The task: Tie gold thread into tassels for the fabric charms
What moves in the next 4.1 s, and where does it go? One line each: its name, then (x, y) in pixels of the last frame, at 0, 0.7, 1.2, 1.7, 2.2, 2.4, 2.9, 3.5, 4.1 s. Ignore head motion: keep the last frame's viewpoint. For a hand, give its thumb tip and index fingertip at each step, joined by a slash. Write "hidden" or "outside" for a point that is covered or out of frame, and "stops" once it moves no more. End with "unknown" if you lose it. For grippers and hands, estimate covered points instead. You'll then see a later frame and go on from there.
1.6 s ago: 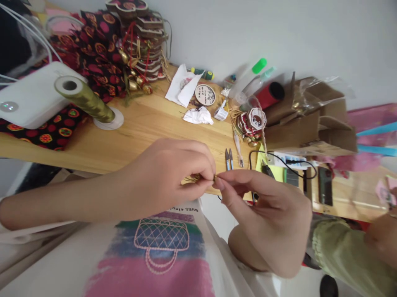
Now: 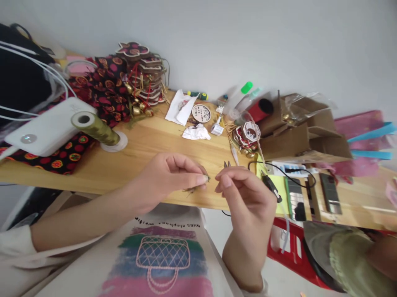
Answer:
small gold thread tassel: (207, 178) (206, 172) (206, 166) (202, 177) (199, 193) (201, 193) (203, 191) (202, 189) (203, 187)
left hand: (211, 184)/(202, 184) (211, 172)/(205, 170) (208, 173)/(203, 171) (192, 154)/(201, 153) (196, 191)/(205, 185) (198, 195)/(203, 190) (201, 186)/(201, 188) stops
right hand: (223, 178)/(221, 181) (202, 181)/(204, 177) (204, 179)/(204, 180) (201, 188)/(202, 190) (199, 200)/(203, 205) (198, 199)/(204, 204) (208, 200)/(213, 187) (209, 197)/(206, 195) (209, 193)/(207, 191)

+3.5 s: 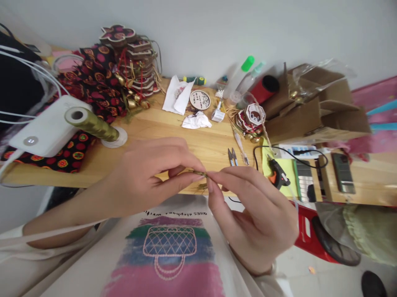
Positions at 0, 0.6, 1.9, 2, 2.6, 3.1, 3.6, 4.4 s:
left hand: (205, 173)/(204, 172) (205, 171)/(202, 172) (200, 170)/(201, 177) (200, 169)/(202, 175) (201, 170)/(202, 166) (194, 165)/(187, 175) (188, 165)/(183, 176) (191, 167)/(193, 176)
right hand: (211, 183)/(208, 181) (211, 180)/(208, 177) (206, 176)/(206, 178) (207, 174)/(206, 176) (210, 168)/(210, 171) (215, 170)/(216, 173) (221, 171)/(221, 175) (211, 175)/(216, 173)

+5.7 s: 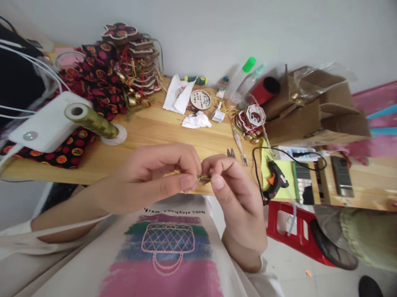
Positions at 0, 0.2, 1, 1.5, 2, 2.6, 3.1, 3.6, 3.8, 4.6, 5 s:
small gold thread tassel: (203, 177) (204, 176) (203, 178) (201, 174) (199, 176) (200, 176) (199, 177) (205, 164) (206, 170) (208, 165) (206, 164)
left hand: (202, 179)/(188, 196) (199, 178)/(184, 195) (194, 170)/(184, 186) (194, 163)/(180, 178) (194, 158)/(168, 176) (195, 156)/(168, 173) (197, 157)/(170, 175) (189, 139)/(197, 150) (195, 145)/(201, 150) (198, 161)/(199, 168) (197, 161)/(196, 170)
right hand: (212, 175)/(210, 182) (221, 175)/(217, 181) (225, 177)/(220, 181) (221, 177)/(218, 183) (217, 177)/(215, 183) (219, 178)/(218, 185) (223, 180)/(220, 187) (214, 172)/(221, 169) (219, 169)/(227, 163) (214, 175)/(213, 163) (205, 171)/(202, 165)

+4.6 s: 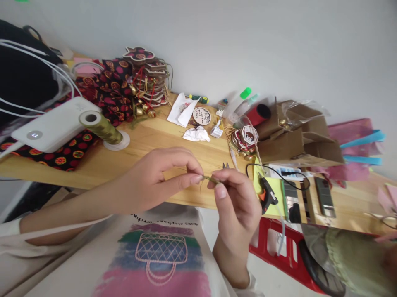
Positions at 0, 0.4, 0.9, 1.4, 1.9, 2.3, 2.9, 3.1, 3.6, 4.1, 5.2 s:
small gold thread tassel: (209, 178) (207, 177) (205, 176) (206, 180) (206, 181) (204, 180) (208, 164) (211, 157) (213, 129) (182, 137) (183, 156)
left hand: (201, 174)/(201, 180) (200, 174)/(198, 181) (199, 178)/(202, 175) (200, 178)/(204, 180) (203, 182)/(205, 183) (201, 182)/(204, 179) (203, 175)/(201, 171) (207, 162)/(200, 175) (194, 146)/(188, 162) (173, 136)/(176, 149) (181, 158)/(187, 152)
right hand: (213, 187)/(214, 177) (205, 183)/(204, 177) (210, 182)/(207, 177) (209, 186)/(207, 182) (208, 188)/(207, 183) (208, 187)/(208, 182) (212, 174)/(211, 166) (217, 168)/(217, 159) (218, 145)/(215, 135) (183, 140)/(178, 141) (188, 160)/(186, 162)

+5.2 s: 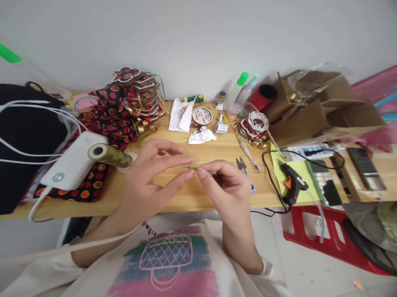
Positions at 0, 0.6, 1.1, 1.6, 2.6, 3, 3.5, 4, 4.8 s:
small gold thread tassel: (192, 168) (196, 174) (197, 210) (191, 215) (193, 214) (202, 195) (198, 171) (194, 182) (197, 185)
left hand: (190, 170)/(195, 164) (193, 173)/(195, 176) (198, 201)/(194, 206) (192, 207)/(188, 215) (192, 206)/(190, 207) (196, 190)/(197, 188) (192, 173)/(196, 170) (199, 167)/(191, 179) (204, 188)/(197, 183)
right hand: (198, 172)/(197, 173) (197, 179)/(194, 180) (203, 206)/(196, 196) (197, 216)/(198, 201) (203, 203)/(201, 210) (208, 188)/(204, 192) (207, 169)/(202, 172) (202, 179)/(196, 184) (207, 180)/(201, 182)

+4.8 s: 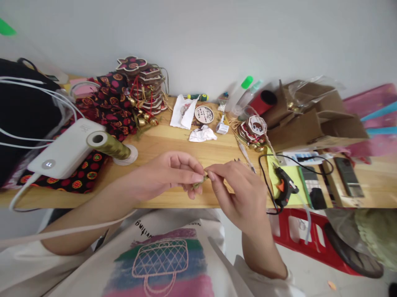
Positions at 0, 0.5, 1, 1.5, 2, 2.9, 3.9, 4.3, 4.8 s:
small gold thread tassel: (202, 179) (202, 176) (200, 178) (202, 183) (203, 189) (201, 192) (209, 185) (209, 190) (211, 184)
left hand: (211, 181)/(202, 177) (204, 179)/(204, 177) (205, 169)/(205, 181) (212, 179)/(206, 186) (204, 192)/(203, 194) (204, 190)/(206, 189) (207, 194)/(210, 193) (207, 188)/(209, 187) (210, 189)/(209, 184)
right hand: (212, 175)/(205, 177) (211, 173)/(206, 176) (211, 178)/(206, 178) (211, 179)/(206, 179) (212, 185)/(210, 187) (215, 184)/(214, 188) (219, 186)/(217, 190) (217, 190)/(215, 194) (215, 186)/(214, 191)

